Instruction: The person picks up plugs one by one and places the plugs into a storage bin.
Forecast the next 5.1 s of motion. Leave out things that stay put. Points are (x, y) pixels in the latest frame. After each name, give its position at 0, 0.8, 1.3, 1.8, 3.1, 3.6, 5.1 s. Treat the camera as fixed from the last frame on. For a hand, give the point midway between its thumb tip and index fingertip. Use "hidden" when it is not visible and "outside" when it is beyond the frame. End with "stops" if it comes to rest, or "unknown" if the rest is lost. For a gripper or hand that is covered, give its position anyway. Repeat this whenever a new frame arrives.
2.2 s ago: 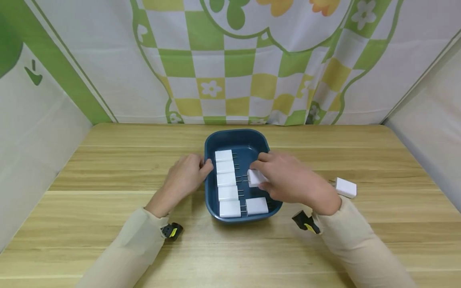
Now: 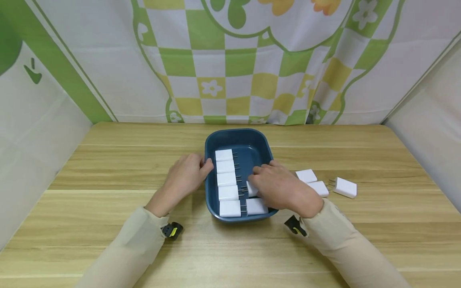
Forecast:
right hand: (249, 189) (249, 190) (248, 187) (249, 178) (289, 167) (291, 170) (291, 176)

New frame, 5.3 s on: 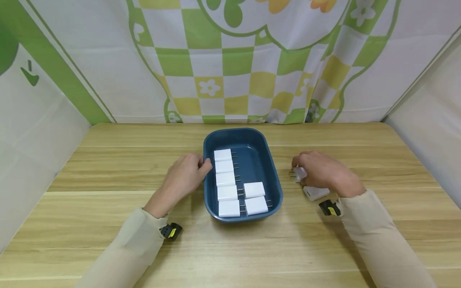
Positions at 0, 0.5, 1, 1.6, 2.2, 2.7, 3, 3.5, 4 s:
white plug: (300, 174) (301, 171) (301, 162) (295, 158) (275, 161) (258, 164) (253, 165) (251, 168) (251, 169)
right hand: (290, 175) (291, 174) (289, 163) (282, 157) (265, 161) (248, 164) (243, 166) (242, 169) (242, 170)

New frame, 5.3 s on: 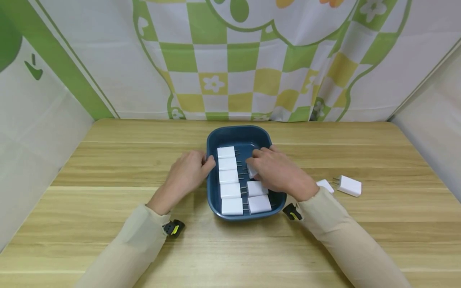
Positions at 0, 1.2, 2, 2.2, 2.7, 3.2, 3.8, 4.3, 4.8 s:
right hand: (244, 171) (244, 172) (243, 173) (243, 173) (243, 170) (254, 157) (283, 157) (298, 180) (305, 192)

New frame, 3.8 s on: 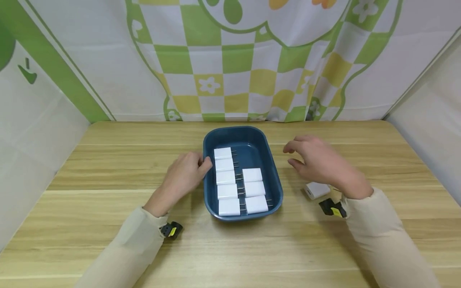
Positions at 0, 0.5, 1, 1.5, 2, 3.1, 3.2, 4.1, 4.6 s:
white plug: (317, 190) (317, 190) (315, 190) (315, 189) (312, 183) (281, 152) (278, 152) (254, 150) (252, 148)
right hand: (279, 158) (295, 180) (302, 191) (302, 192) (296, 184) (265, 152) (261, 152) (242, 151) (240, 151)

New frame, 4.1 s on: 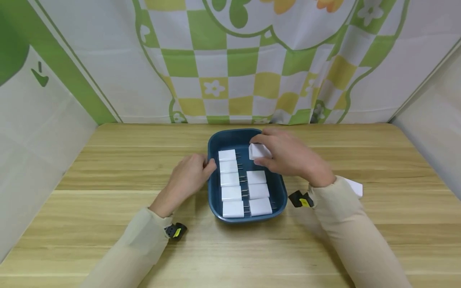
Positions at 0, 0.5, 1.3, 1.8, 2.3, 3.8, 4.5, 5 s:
white plug: (259, 151) (257, 151) (256, 157) (253, 157) (251, 158) (251, 162) stops
right hand: (246, 152) (245, 152) (245, 158) stops

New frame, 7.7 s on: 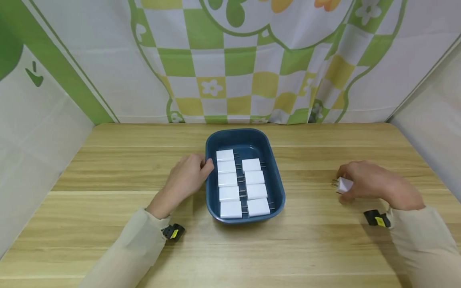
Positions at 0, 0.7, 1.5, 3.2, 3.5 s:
white plug: (345, 186) (344, 185) (330, 174) (277, 147) (266, 144)
right hand: (329, 189) (331, 188) (314, 175) (266, 148) (256, 146)

